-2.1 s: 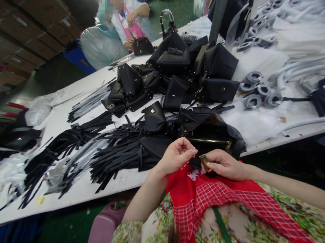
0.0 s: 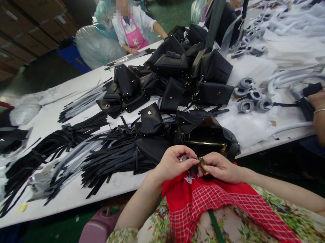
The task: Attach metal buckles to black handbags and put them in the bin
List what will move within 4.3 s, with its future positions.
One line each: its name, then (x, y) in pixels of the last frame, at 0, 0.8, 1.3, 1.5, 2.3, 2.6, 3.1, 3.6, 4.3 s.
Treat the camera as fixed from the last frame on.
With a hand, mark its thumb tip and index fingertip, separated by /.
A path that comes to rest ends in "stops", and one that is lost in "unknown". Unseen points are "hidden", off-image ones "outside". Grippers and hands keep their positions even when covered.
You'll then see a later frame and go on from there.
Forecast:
black handbag with gold buckle: (208, 140) (208, 140) (206, 139) (206, 139) (205, 138) (206, 138) (209, 137) (206, 137) (207, 158)
left hand: (199, 160)/(195, 160) (199, 160)/(195, 160) (195, 164)/(192, 169) (193, 158)/(192, 155) (197, 161)/(195, 166) (202, 165)/(200, 169) (191, 148)/(193, 147) (204, 151)/(204, 155) (220, 164)/(209, 167)
right hand: (203, 169)/(201, 178) (202, 168)/(201, 177) (201, 166)/(202, 174) (201, 166)/(201, 174) (203, 167)/(211, 174) (205, 161)/(214, 170) (206, 158)/(214, 167) (210, 161)/(214, 169) unknown

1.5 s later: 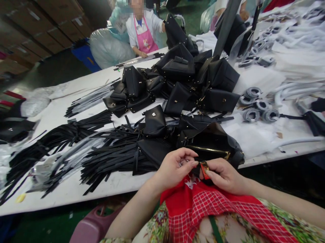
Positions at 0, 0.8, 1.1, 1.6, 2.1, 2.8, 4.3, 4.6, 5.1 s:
black handbag with gold buckle: (211, 145) (211, 144) (211, 144) (214, 143) (211, 143) (211, 164) (219, 133) (208, 141) (213, 142)
left hand: (197, 163)/(196, 161) (201, 167)/(199, 172) (206, 172)/(204, 176) (196, 153)/(198, 152) (208, 157)/(208, 162) (224, 172)/(212, 174) (220, 128)/(221, 128) (199, 123)/(199, 128) (178, 130)/(179, 136)
right hand: (205, 172)/(204, 181) (206, 173)/(214, 182) (209, 168)/(218, 177) (210, 165)/(218, 175) (214, 168)/(218, 176) unknown

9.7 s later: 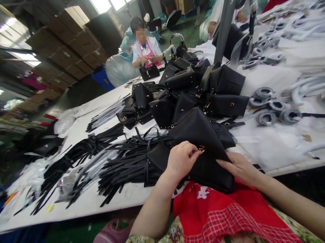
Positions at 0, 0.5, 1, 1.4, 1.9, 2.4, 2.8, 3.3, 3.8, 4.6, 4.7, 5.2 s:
black handbag with gold clasp: (202, 148) (210, 151) (207, 146) (199, 137) (189, 142) (195, 175) (202, 174) (202, 174) hidden hidden hidden hidden
black handbag with gold studs: (222, 135) (222, 135) (222, 135) (222, 135) (222, 135) (222, 135) (222, 135) (222, 135) (222, 135) (203, 137) (208, 132) (220, 189)
left hand: (201, 152)/(197, 155) (173, 160)/(168, 161) (173, 159)/(173, 154) (197, 148)/(193, 145) (157, 142)/(157, 141) (159, 149)/(161, 150) (219, 177)/(214, 170) (185, 167)/(182, 172) (127, 182)/(129, 184) (156, 156)/(158, 155) (163, 155)/(165, 154) (176, 167)/(180, 165)
right hand: (217, 160)/(224, 169) (223, 155)/(224, 157) (223, 145)/(228, 152) (203, 138)/(205, 148) (243, 119)/(242, 115) (216, 168)/(216, 174) (217, 162)/(219, 175) (220, 159)/(226, 172) unknown

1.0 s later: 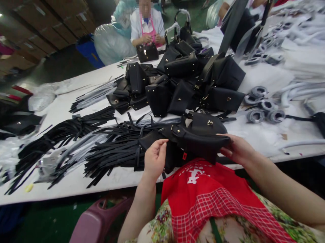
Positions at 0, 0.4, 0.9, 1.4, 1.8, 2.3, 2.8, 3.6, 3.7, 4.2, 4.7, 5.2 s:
black handbag with gold clasp: (202, 135) (197, 126) (188, 128) (188, 161) (196, 160) (196, 160) hidden hidden hidden hidden hidden hidden
black handbag with gold studs: (204, 127) (204, 127) (204, 127) (204, 127) (204, 127) (204, 127) (204, 127) (201, 127) (209, 122) (222, 169) (219, 168) (211, 156)
left hand: (169, 145)/(168, 141) (193, 136)/(189, 133) (154, 126)/(153, 125) (154, 135)/(155, 137) (211, 164)/(207, 157) (181, 152)/(177, 157) (119, 164)/(120, 166) (150, 141)/(153, 141) (158, 140)/(159, 140) (172, 152)/(175, 151) (177, 160)/(175, 160) (174, 162)/(170, 164)
right hand: (218, 136)/(221, 142) (199, 127)/(200, 137) (241, 112)/(239, 109) (209, 156)/(208, 161) (211, 151)/(210, 162) (214, 147)/(217, 159) unknown

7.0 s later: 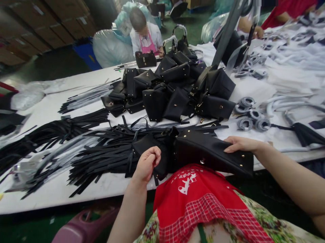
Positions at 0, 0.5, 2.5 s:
black handbag with gold studs: (213, 154) (219, 132) (208, 141)
left hand: (159, 158)/(158, 158) (194, 142)/(195, 140) (201, 147)/(195, 152)
right hand: (226, 153)/(222, 155) (238, 137)/(232, 137) (236, 152)/(226, 148)

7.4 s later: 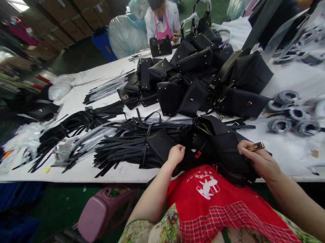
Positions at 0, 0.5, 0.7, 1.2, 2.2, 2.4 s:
black handbag with gold studs: (226, 148) (228, 146) (231, 147) (235, 149) (248, 157) (251, 154)
left hand: (186, 147)/(187, 151) (195, 149)/(193, 153) (194, 151)/(193, 153) (212, 161)/(212, 162) (223, 168)/(217, 174) (228, 170)/(224, 173)
right hand: (240, 148)/(242, 155) (235, 147)/(240, 157) (236, 146)/(240, 158) (218, 158)/(225, 162) (223, 166)/(215, 155) (228, 166)/(220, 157)

